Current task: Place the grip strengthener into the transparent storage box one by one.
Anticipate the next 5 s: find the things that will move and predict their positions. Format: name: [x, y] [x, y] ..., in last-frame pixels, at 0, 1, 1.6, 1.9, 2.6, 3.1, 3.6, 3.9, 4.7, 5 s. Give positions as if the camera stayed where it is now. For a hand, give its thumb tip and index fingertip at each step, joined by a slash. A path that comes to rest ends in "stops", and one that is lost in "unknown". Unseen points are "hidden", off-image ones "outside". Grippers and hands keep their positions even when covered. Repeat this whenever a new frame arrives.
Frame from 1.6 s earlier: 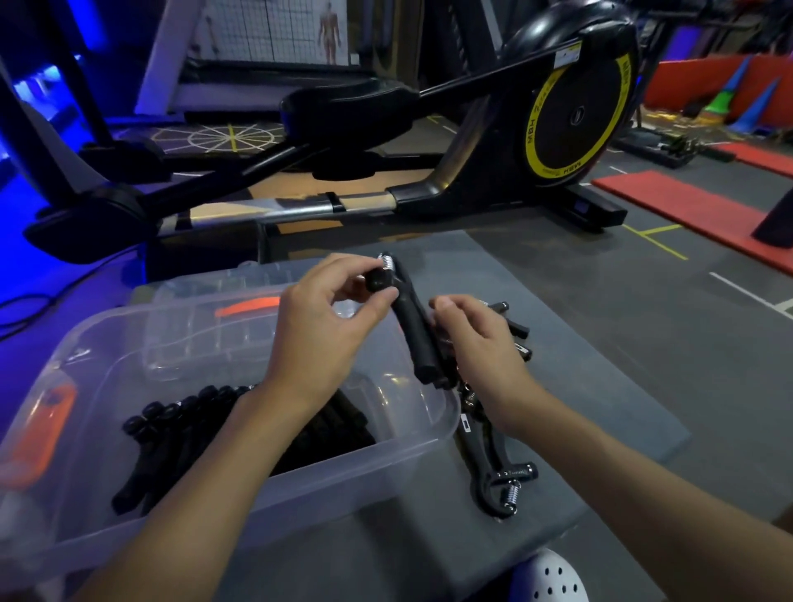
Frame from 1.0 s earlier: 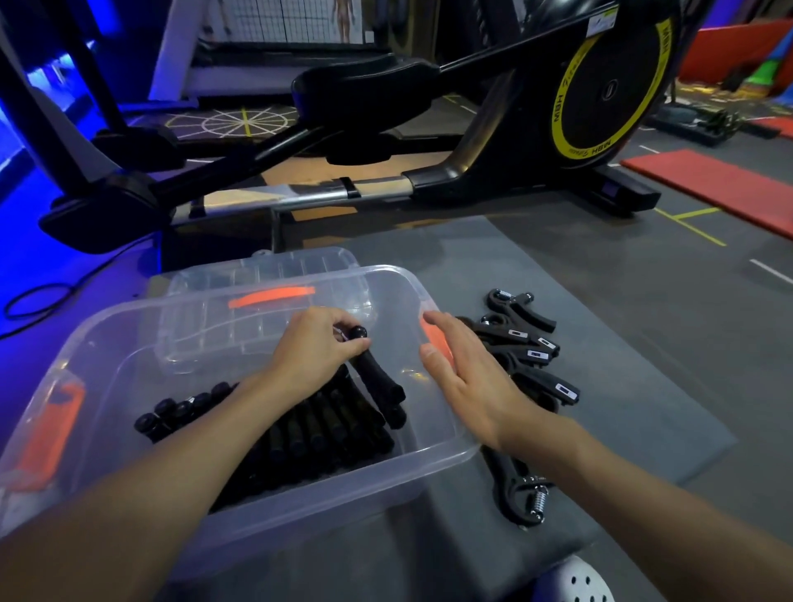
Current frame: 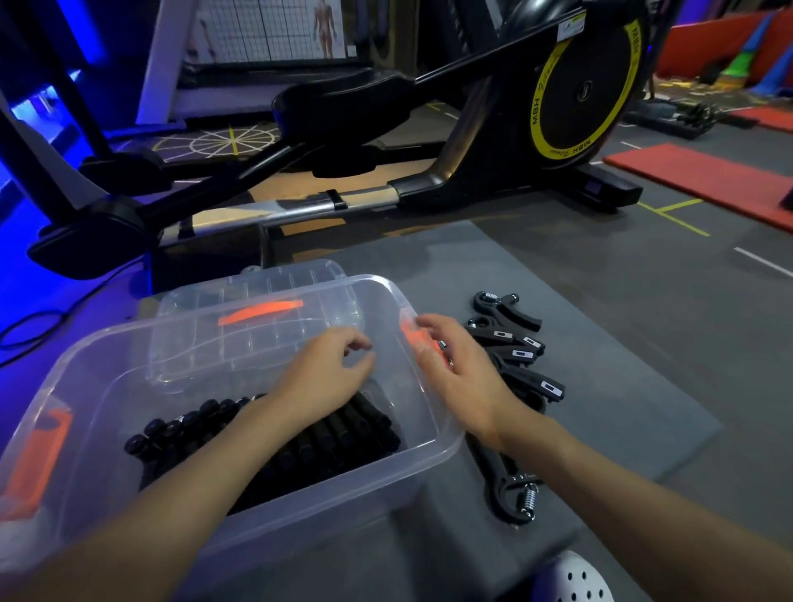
black grip strengthener: [527, 380] [512, 383] [502, 321] [441, 295] [381, 367] [376, 389] [374, 387] [375, 388] [383, 399] [380, 399]
left hand: [371, 354]/[371, 346] [462, 381]/[445, 332] [443, 358]/[435, 314] [417, 307]/[416, 267] [376, 337]/[368, 330] [370, 366]/[357, 362] [399, 391]/[360, 357] [400, 394]/[359, 356] [409, 412]/[367, 380] [402, 420]/[366, 371]
right hand: [414, 340]/[412, 319] [507, 406]/[530, 368] [487, 350]/[503, 332] [434, 323]/[444, 307] [417, 332]/[408, 311] [415, 336]/[408, 310] [413, 337]/[407, 309] [412, 339]/[408, 311] stops

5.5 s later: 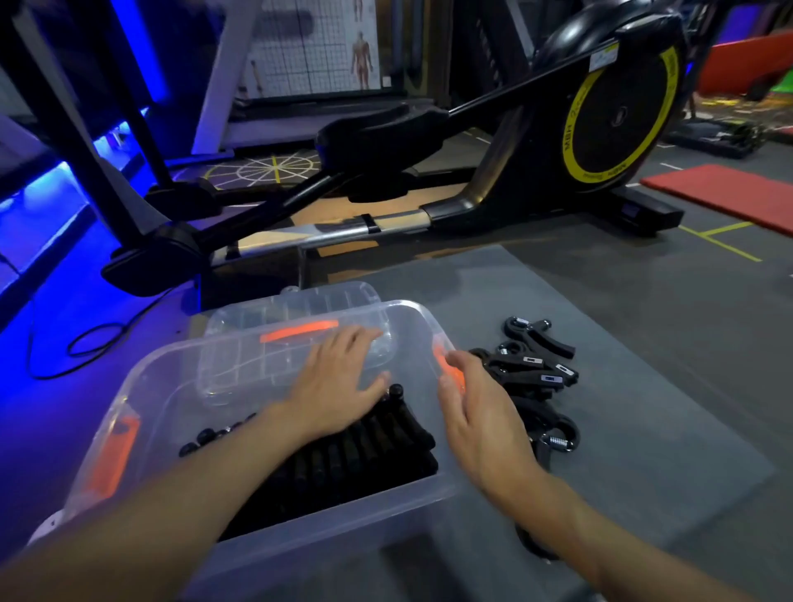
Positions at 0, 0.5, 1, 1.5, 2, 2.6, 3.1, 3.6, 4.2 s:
transparent storage box with orange latches: [275, 441] [295, 446] [305, 473] [317, 489] [360, 470] [360, 430] stops
black grip strengthener: [527, 380] [527, 380] [527, 380] [527, 380] [527, 380] [527, 380] [521, 387] [499, 322] [392, 364]
left hand: [388, 370]/[379, 327] [320, 352]/[313, 313] [301, 390]/[282, 337] [272, 394]/[285, 356] [291, 396]/[289, 373] [473, 392]/[452, 337] [478, 389]/[458, 338] [449, 354]/[448, 310] [383, 336]/[382, 323]
right hand: [442, 377]/[443, 351] [434, 397]/[434, 361] [422, 397]/[459, 351] [410, 401]/[456, 355] [408, 350]/[427, 302] [515, 399]/[529, 355] [529, 420]/[535, 376] [498, 354]/[512, 321] [425, 366]/[435, 334]

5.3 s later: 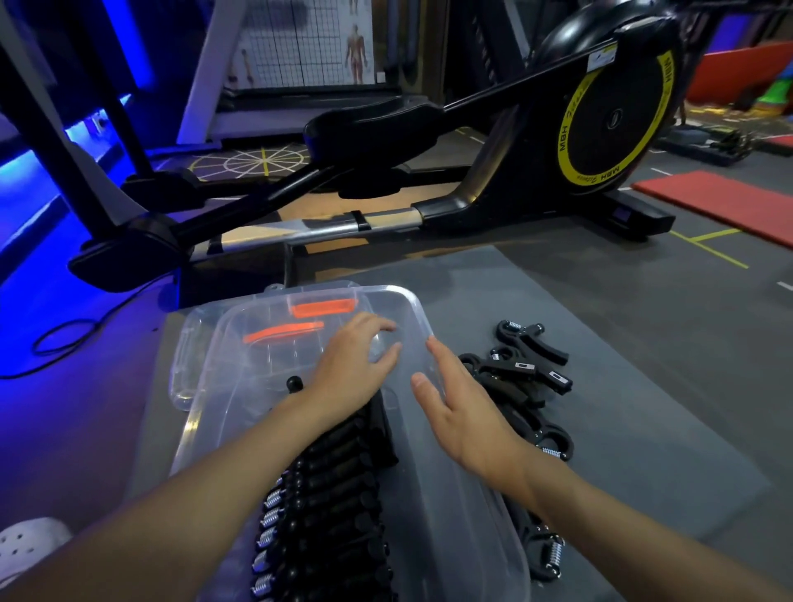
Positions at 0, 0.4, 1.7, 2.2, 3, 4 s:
black grip strengthener: [502, 369] [502, 369] [489, 311] [397, 299] [383, 398] [416, 467]
left hand: [397, 345]/[396, 328] [443, 368]/[435, 340] [446, 356]/[435, 316] [375, 301]/[368, 267] [380, 372]/[385, 363] [438, 371]/[442, 363]
right hand: [415, 374]/[428, 333] [486, 376]/[500, 347] [492, 348]/[523, 310] [431, 320]/[440, 305] [411, 353]/[417, 321] [474, 363]/[473, 344]

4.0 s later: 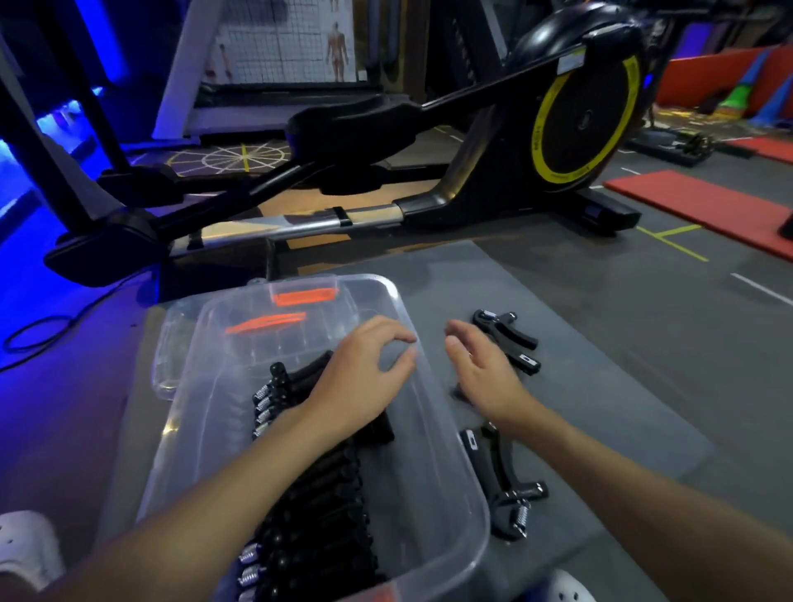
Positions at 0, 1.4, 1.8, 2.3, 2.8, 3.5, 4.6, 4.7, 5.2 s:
black grip strengthener: [498, 484] [522, 443] [521, 377] [460, 352] [424, 377] [363, 436] [359, 504] [360, 503] [377, 506]
left hand: [412, 348]/[416, 341] [474, 396]/[468, 376] [500, 309]/[485, 288] [409, 316]/[413, 308] [395, 316]/[399, 306] [357, 391]/[351, 372] [366, 475]/[362, 456] [366, 475]/[362, 454] [461, 384]/[445, 349]
right hand: [446, 342]/[445, 326] [496, 458]/[519, 445] [508, 412]/[507, 348] [444, 366]/[487, 294] [438, 363]/[448, 325] [412, 394]/[418, 351] [415, 397]/[421, 350] [423, 389]/[422, 355] [490, 403]/[510, 388]

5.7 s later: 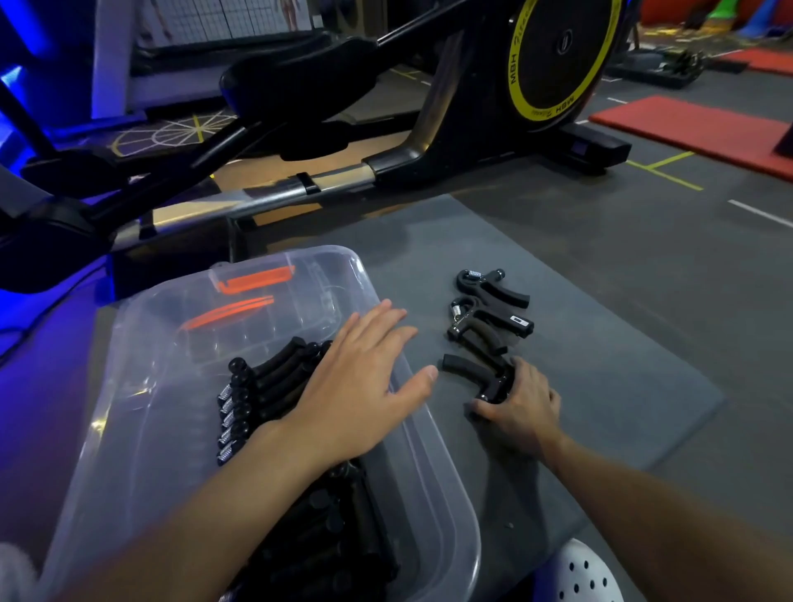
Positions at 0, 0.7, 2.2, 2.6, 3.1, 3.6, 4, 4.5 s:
black grip strengthener: [489, 379] [532, 355] [340, 453] [357, 485] [368, 480] stops
left hand: [431, 367]/[418, 322] [437, 338]/[441, 293] [342, 422]/[312, 416] [359, 471]/[330, 457] [359, 465]/[353, 439] [415, 318]/[408, 304] [418, 330]/[405, 314] [416, 330]/[406, 317]
right hand: [467, 401]/[508, 358] [501, 372]/[524, 279] [384, 392]/[386, 337] [380, 397]/[386, 336] [383, 395]/[385, 335] [474, 318]/[486, 298] [469, 332]/[501, 304] [481, 361]/[507, 324]

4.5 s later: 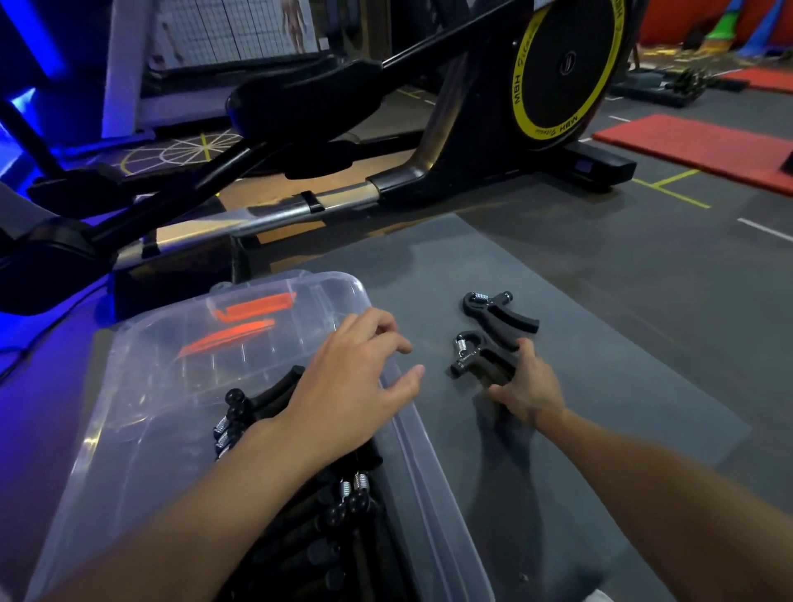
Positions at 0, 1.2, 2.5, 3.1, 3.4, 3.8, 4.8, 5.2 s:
black grip strengthener: [483, 360] [230, 394] [275, 384] [275, 384] [275, 384] [275, 384] hidden hidden
black grip strengthener: [496, 315] [496, 315] [496, 315] [495, 314] [493, 321] [489, 344] [416, 319] [297, 387]
left hand: [423, 368]/[412, 351] [252, 354]/[262, 335] [419, 307]/[411, 305] [418, 322]/[420, 315] [419, 322]/[420, 320] [419, 327]/[421, 325] [428, 269]/[404, 255] [292, 350]/[292, 340]
right hand: [490, 390]/[516, 352] [337, 392]/[352, 338] [489, 305]/[493, 325] [498, 335]/[526, 316] [494, 360]/[522, 329] [497, 389]/[517, 335] [430, 408]/[456, 278] [290, 483]/[320, 355]

